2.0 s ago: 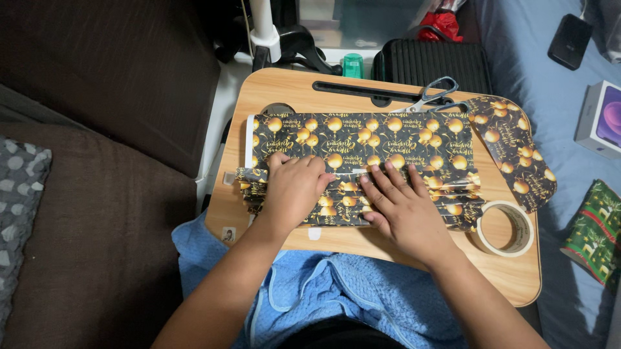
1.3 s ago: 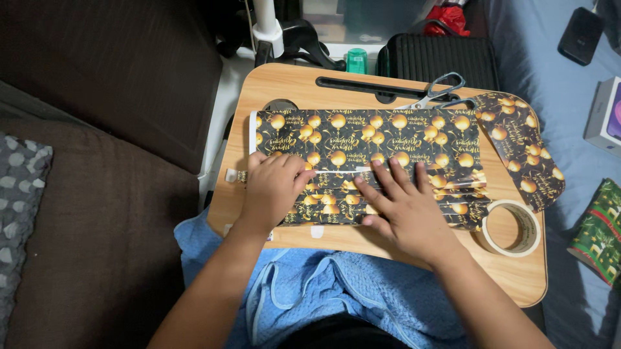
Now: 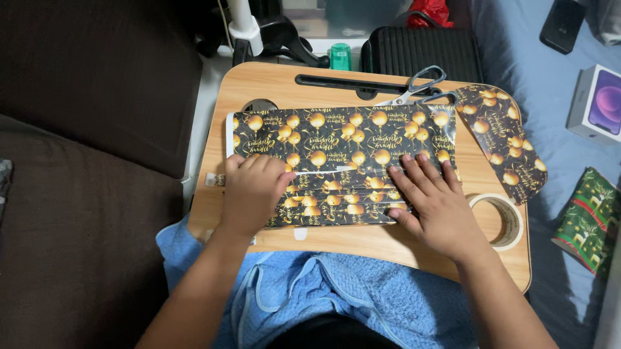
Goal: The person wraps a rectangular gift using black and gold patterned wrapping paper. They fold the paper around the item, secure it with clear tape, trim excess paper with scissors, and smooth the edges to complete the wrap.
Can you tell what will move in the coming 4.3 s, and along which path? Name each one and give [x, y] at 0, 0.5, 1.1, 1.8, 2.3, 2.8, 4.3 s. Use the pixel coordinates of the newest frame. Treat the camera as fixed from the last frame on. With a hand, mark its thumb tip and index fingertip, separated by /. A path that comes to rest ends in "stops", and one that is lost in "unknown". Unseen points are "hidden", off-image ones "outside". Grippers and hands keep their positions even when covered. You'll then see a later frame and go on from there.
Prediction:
left hand: [292, 176]/[282, 175] [381, 225]/[369, 176] [338, 232]/[326, 182] [368, 235]/[346, 177] [367, 238]/[355, 183] [382, 237]/[371, 181] [358, 197]/[351, 162]
right hand: [391, 211]/[394, 168] [378, 217]/[381, 177] [367, 225]/[372, 183] [350, 226]/[355, 181] [403, 226]/[419, 175] [379, 215]/[385, 178] [416, 176]/[425, 173]

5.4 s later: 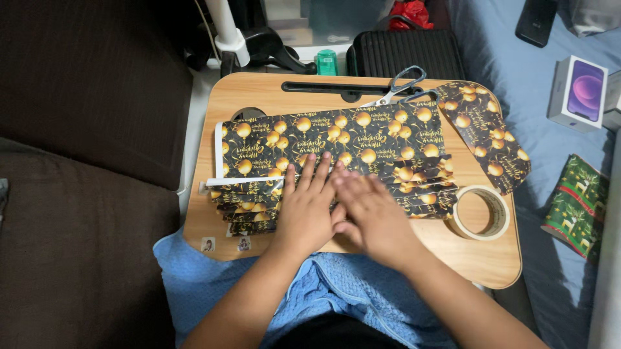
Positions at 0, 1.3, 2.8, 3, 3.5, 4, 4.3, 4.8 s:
left hand: [347, 201]/[340, 162] [318, 218]/[320, 184] [263, 194]/[239, 161] [357, 224]/[342, 181] [327, 210]/[321, 175] [303, 223]/[285, 184] [298, 227]/[262, 191] [281, 204]/[283, 186]
right hand: [335, 228]/[337, 181] [369, 206]/[368, 174] [301, 216]/[299, 175] [301, 217]/[293, 178] [339, 205]/[336, 168] [396, 197]/[401, 165] [406, 201]/[420, 168] [380, 198]/[369, 176]

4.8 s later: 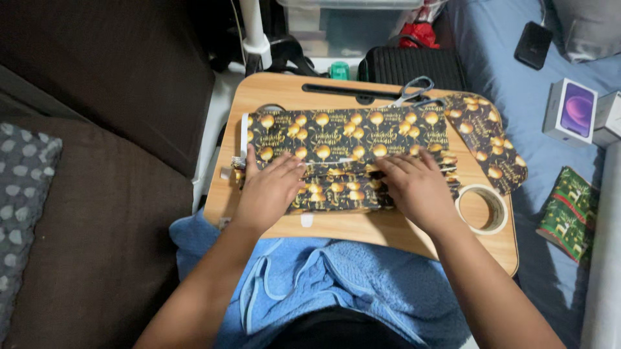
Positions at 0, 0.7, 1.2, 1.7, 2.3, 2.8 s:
left hand: [299, 184]/[302, 168] [296, 154]/[286, 152] [313, 161]/[307, 158] [307, 158]/[299, 158] [296, 152]/[284, 154] [284, 149]/[272, 153]
right hand: [391, 183]/[381, 161] [386, 150]/[389, 147] [381, 160]/[386, 154] [380, 159]/[386, 157] [383, 153]/[395, 152] [401, 147]/[418, 150]

